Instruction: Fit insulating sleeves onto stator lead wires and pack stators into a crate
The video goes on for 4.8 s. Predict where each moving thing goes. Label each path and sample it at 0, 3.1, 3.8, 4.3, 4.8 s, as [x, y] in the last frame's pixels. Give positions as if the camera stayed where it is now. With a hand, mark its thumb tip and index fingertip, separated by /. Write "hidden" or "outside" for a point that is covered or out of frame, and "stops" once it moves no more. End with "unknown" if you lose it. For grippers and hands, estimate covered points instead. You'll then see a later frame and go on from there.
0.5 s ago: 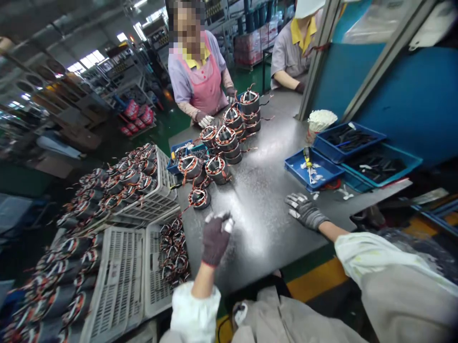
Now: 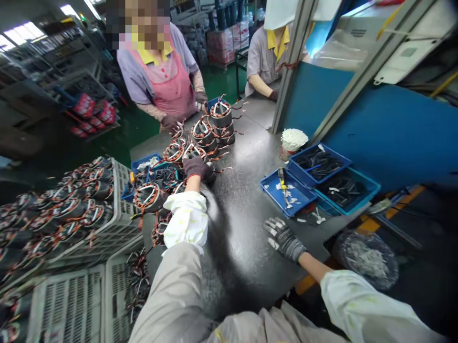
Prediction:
copper-wound stator with lead wires: [195, 156] [268, 239] [266, 237] stops
black insulating sleeve: hidden [278, 213] [268, 217] [260, 216] [264, 216]
left hand: [213, 162]/[201, 163] [254, 227]/[249, 222] [248, 227]/[244, 222] stops
right hand: [271, 237]/[260, 223] [281, 210]/[274, 209] [269, 217]/[259, 215] [333, 175]/[337, 180] [289, 214]/[285, 214]

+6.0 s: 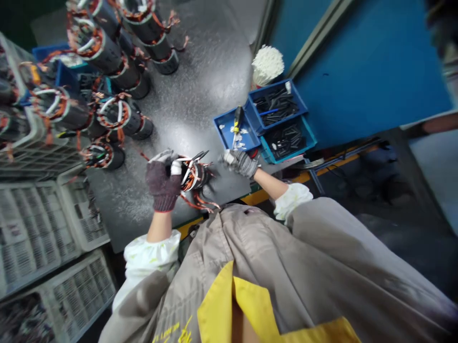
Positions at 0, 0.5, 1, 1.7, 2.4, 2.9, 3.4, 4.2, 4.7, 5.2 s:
black insulating sleeve: hidden hidden [231, 160] [212, 164] hidden hidden [194, 155] hidden hidden hidden
left hand: [175, 163]/[174, 156] [175, 163]/[174, 157] [175, 162]/[174, 157] [177, 162]/[176, 155] [180, 159]/[175, 157] [164, 172]/[153, 165] [168, 173]/[157, 155] [172, 177]/[155, 169] [202, 183]/[195, 176] unknown
right hand: [220, 156]/[216, 161] [263, 135]/[270, 138] [227, 162]/[227, 161] [214, 161]/[210, 159] [143, 139]/[142, 139] [191, 195]/[183, 193] [197, 148]/[193, 157] [155, 162]/[165, 163] [187, 122]/[192, 131] [198, 180]/[200, 180]

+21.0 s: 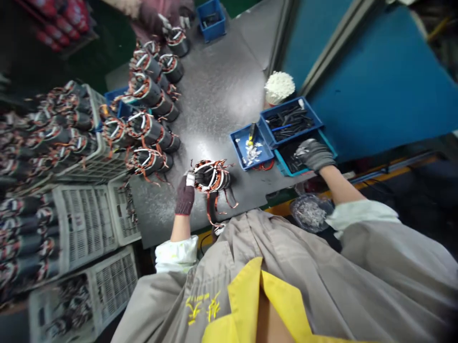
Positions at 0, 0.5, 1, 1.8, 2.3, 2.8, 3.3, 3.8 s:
black insulating sleeve: hidden hidden hidden hidden hidden hidden [272, 155] [222, 159]
left hand: [186, 173]/[190, 169] [203, 167]/[202, 164] [207, 168]/[204, 164] [207, 168]/[204, 164] [205, 167]/[204, 163] stops
right hand: [287, 147]/[293, 154] [228, 157]/[227, 158] unknown

